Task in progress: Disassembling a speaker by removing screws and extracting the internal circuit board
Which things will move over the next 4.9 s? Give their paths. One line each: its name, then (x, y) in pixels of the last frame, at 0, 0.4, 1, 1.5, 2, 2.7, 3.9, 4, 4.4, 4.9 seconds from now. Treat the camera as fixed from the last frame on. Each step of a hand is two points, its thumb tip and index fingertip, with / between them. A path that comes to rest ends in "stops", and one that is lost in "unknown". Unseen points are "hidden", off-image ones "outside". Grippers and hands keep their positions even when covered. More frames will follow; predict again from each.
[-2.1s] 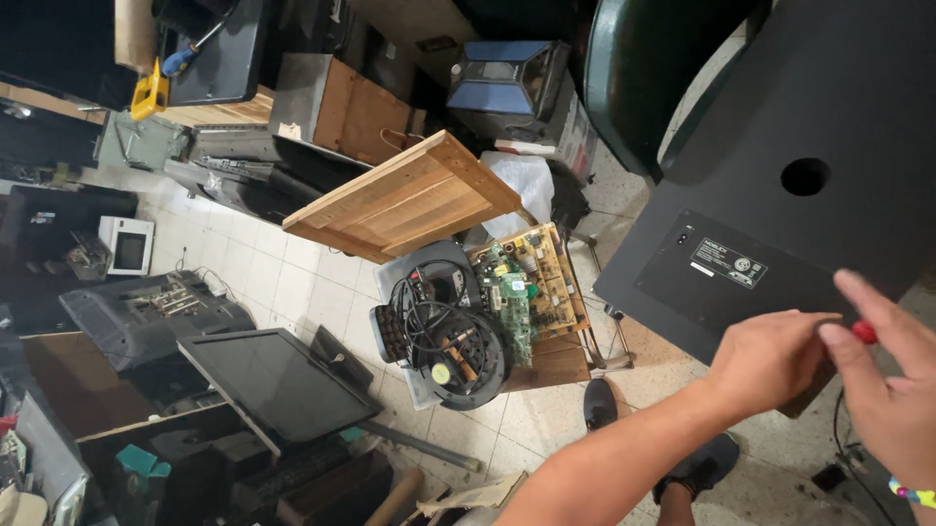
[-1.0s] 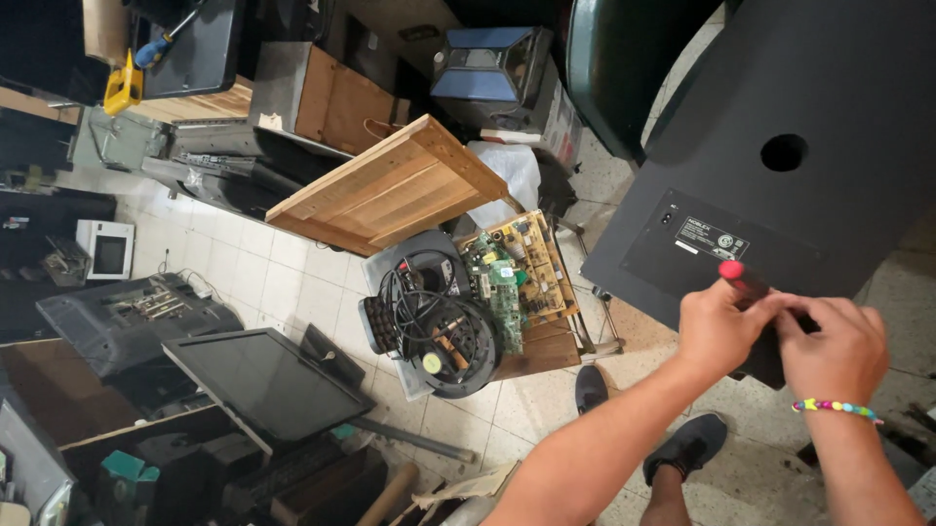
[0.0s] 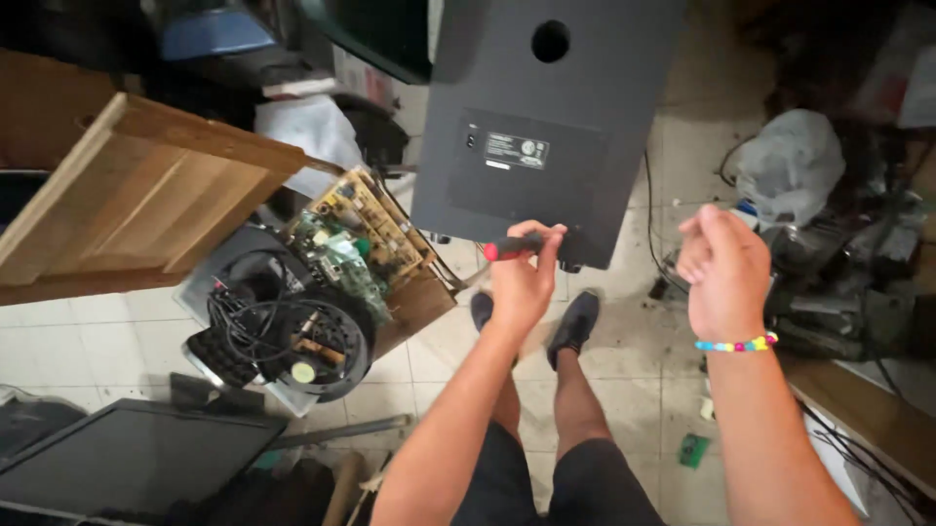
red and black screwdriver: (515, 247) (541, 237) (577, 238) (592, 247) (591, 240) stops
left hand: (554, 238)/(547, 233) (577, 230)/(563, 227) (582, 256)/(579, 238) (576, 260)/(569, 243) (578, 246)/(567, 255) (577, 241)/(578, 231) (570, 245)/(576, 235) (570, 241)/(574, 233) (572, 254)/(584, 234) (570, 246)/(581, 217)
right hand: (708, 208)/(685, 232) (658, 230)/(649, 235) (555, 257)/(613, 272) (571, 250)/(623, 266) (572, 261)/(629, 263) (565, 264)/(643, 253) (554, 282)/(608, 244) (560, 263)/(636, 256) (573, 282)/(607, 238) (588, 267)/(624, 259)

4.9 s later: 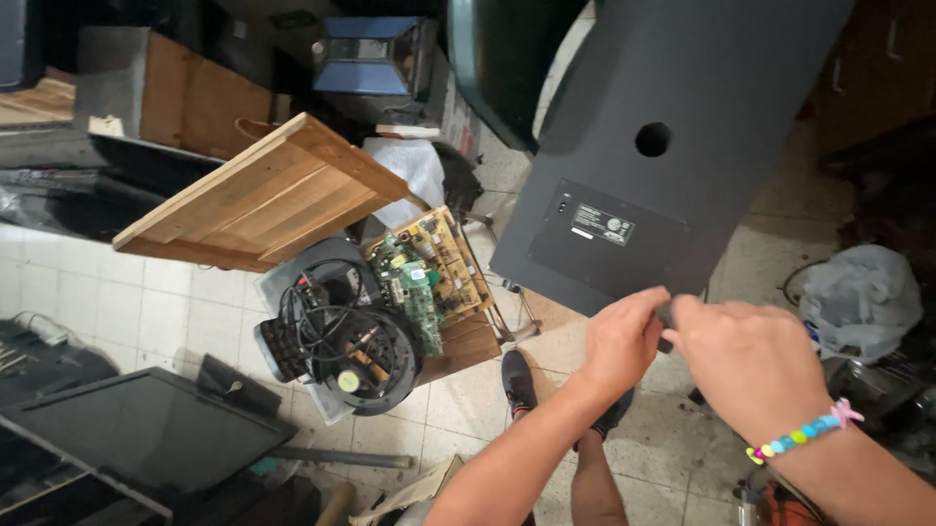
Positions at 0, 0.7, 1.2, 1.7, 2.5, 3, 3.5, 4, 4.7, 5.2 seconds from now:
red and black screwdriver: (665, 314) (672, 330) (669, 314) (663, 315) (586, 304) (547, 370) (543, 405) (564, 367) (516, 237) (522, 234)
left hand: (646, 318)/(663, 294) (672, 325)/(676, 312) (660, 314)/(659, 317) (657, 314)/(653, 320) (632, 304)/(623, 303) (589, 363)/(586, 357) (584, 402)/(578, 398) (610, 361)/(598, 361) (537, 234)/(530, 246) (544, 229)/(536, 246)
right hand: (666, 340)/(706, 340) (662, 329)/(664, 325) (659, 318)/(656, 306) (657, 324)/(654, 303) (654, 308)/(651, 302) (674, 300)/(675, 308) unknown

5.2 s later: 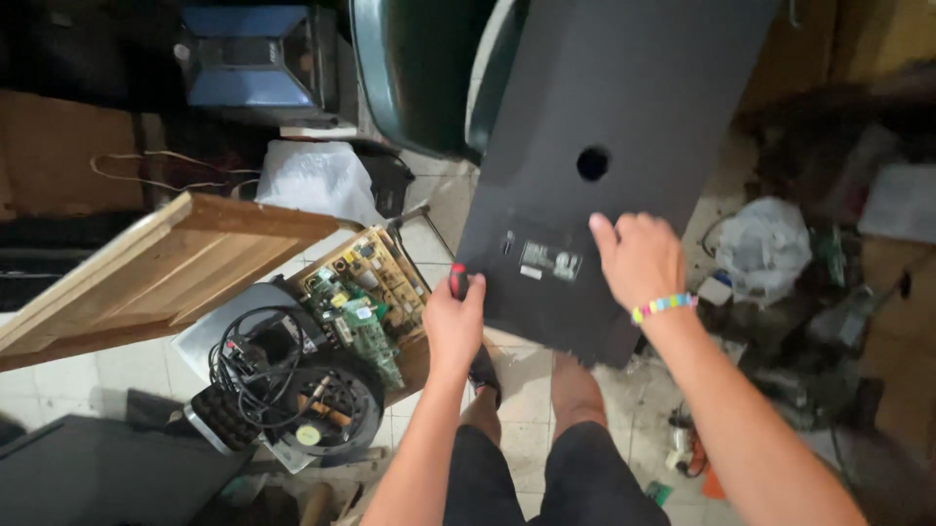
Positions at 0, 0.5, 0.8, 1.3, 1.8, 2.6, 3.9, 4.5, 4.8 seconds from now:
red and black screwdriver: (459, 281) (473, 293) (507, 322) (664, 382) (719, 412) (491, 397) (520, 467) (519, 461) (519, 458)
black panel with circuit board: (556, 275) (574, 276) (593, 287) (655, 304) (705, 325) (702, 308) (703, 307) (695, 316) (695, 317)
short blue cable with white connector: hidden hidden hidden hidden (742, 338) (771, 315) (762, 316) (755, 332) (755, 334)
left hand: (481, 276)/(475, 288) (496, 285)/(487, 294) (533, 303)/(524, 318) (694, 336)/(672, 353) (749, 380)/(735, 366) (516, 395)/(487, 410) (540, 479)/(503, 468) (542, 470)/(504, 462) (543, 468)/(504, 460)
right hand: (593, 220)/(623, 247) (631, 263)/(631, 257) (649, 264)/(643, 261) (682, 270)/(665, 259) (833, 375)/(790, 352) (804, 318)/(769, 292) (798, 332)/(757, 320) (761, 373)/(749, 325) (762, 372)/(750, 326)

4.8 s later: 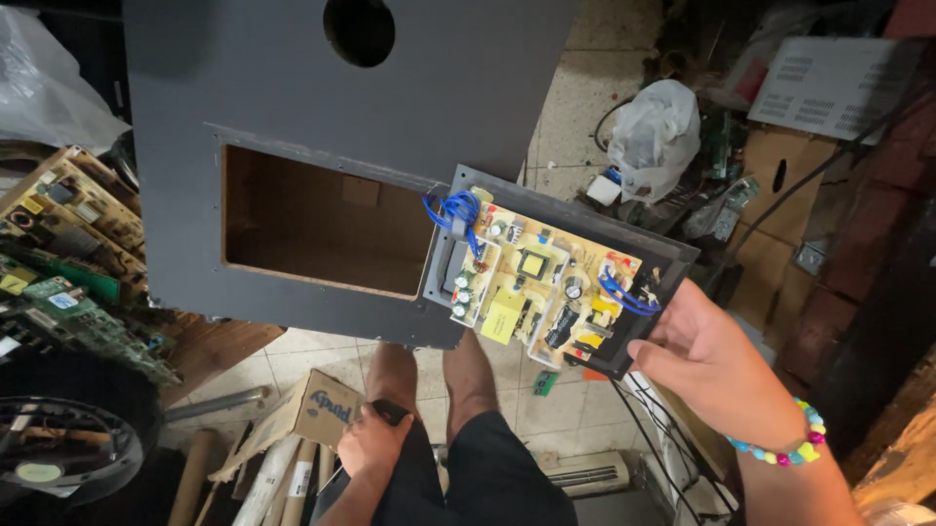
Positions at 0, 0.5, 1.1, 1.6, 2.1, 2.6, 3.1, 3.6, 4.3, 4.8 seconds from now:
red and black screwdriver: (386, 412) (387, 413) (388, 413) (389, 410) (398, 414) hidden hidden hidden (373, 390) (353, 382)
black panel with circuit board: (556, 272) (562, 264) (563, 269) (557, 273) (554, 281) (560, 288) (574, 277) (564, 266) (561, 242) (566, 107)
short blue cable with white connector: (627, 295) (638, 286) (644, 295) (632, 309) (626, 324) (636, 333) (666, 318) (640, 284) (636, 242) (630, 37)
left hand: (413, 419)/(369, 416) (413, 419)/(369, 416) (414, 418)/(370, 416) (415, 416)/(372, 414) (422, 421)/(379, 414) (410, 392)/(398, 391) (409, 373)/(406, 378) (388, 389)/(383, 408) (398, 381)/(390, 394) (367, 381)/(352, 393)
right hand: (629, 349)/(623, 282) (637, 340)/(629, 277) (637, 340)/(629, 270) (639, 347)/(629, 297) (638, 354)/(628, 303) (639, 356)/(629, 297) (652, 349)/(651, 284) (640, 348)/(627, 282) (626, 287)/(619, 232) (672, 51)/outside

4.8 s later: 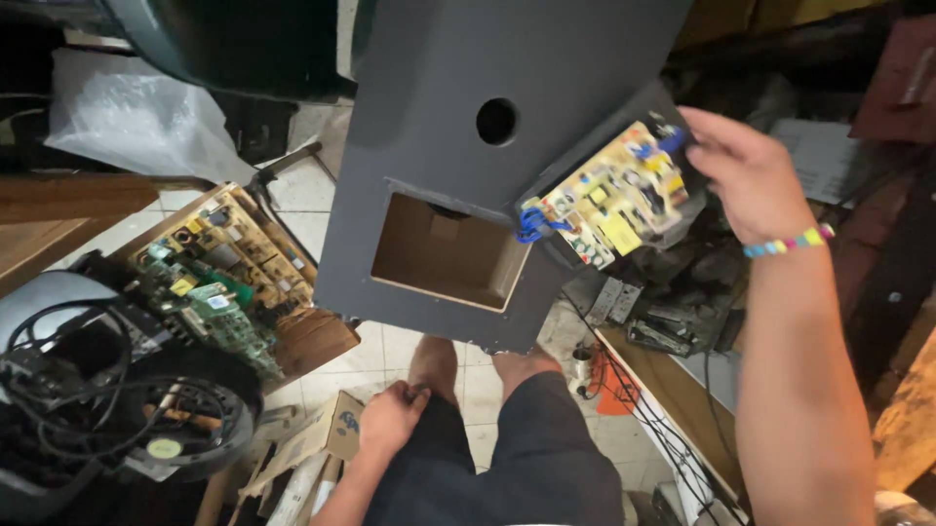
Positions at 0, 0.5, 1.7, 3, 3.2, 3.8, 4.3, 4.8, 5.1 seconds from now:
red and black screwdriver: (414, 393) (483, 384) (477, 111) (485, 114) (488, 113) (484, 110) (479, 109) (483, 112) (486, 112)
black panel with circuit board: (614, 187) (580, 136) (539, 154) (541, 165) (542, 164) (547, 137) (541, 128) (544, 117) (539, 115)
short blue cable with white connector: (661, 146) (577, 87) hidden hidden hidden (570, 48) (554, 94) outside outside
left hand: (427, 392)/(411, 403) (499, 395)/(483, 384) (511, 137)/(476, 127) (514, 152)/(474, 132) (517, 154)/(478, 132) (511, 147)/(473, 133) (510, 141)/(469, 128) stops
right hand: (690, 157)/(686, 113) (640, 40)/(600, 42) (533, 97)/(559, 102) (538, 95)/(559, 104) (543, 102)/(558, 106) (566, 53)/(585, 49) (552, 103)/(551, 81) outside/(577, 16) outside/(588, 15)

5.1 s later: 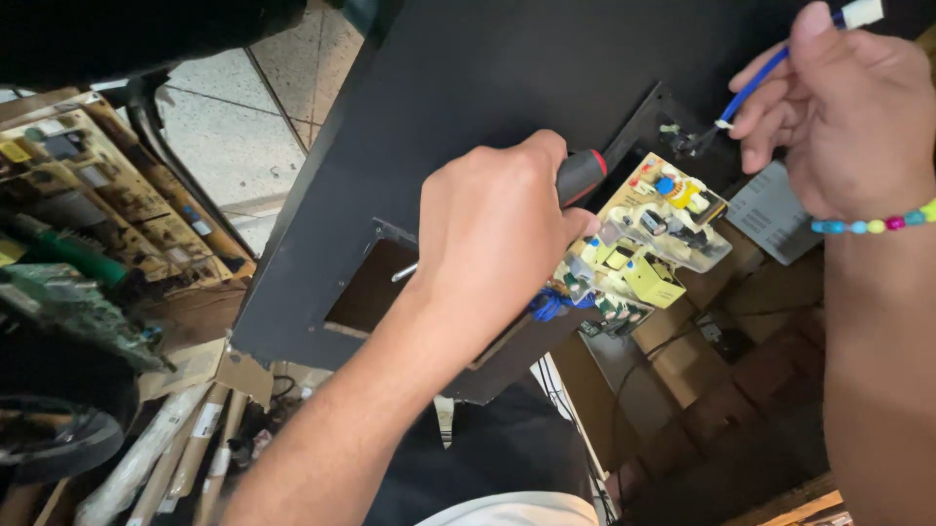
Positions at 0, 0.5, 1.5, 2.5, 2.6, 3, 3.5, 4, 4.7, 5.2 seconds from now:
red and black screwdriver: (570, 178) (613, 178) (648, 199) (570, 219) (572, 219) stops
black panel with circuit board: (643, 219) (670, 222) (703, 215) (629, 231) stops
short blue cable with white connector: (768, 67) (769, 74) (767, 72) (728, 134) (729, 117) (756, 76) (793, 127) (758, 129) (767, 117) (745, 115)
left hand: (584, 224)/(542, 190) (654, 198)/(623, 169) (658, 193)/(658, 176) (570, 228)/(543, 243) (572, 232)/(543, 240) (575, 236)/(549, 239) (566, 238)/(553, 240) stops
right hand: (807, 6)/(743, 87) (802, 8)/(738, 92) (807, 14)/(729, 93) (677, 183)/(639, 169) (659, 190)/(629, 169) (657, 190)/(625, 163) (663, 173)/(665, 171) (677, 159)/(658, 173) (662, 159)/(659, 167) (668, 173)/(670, 164)

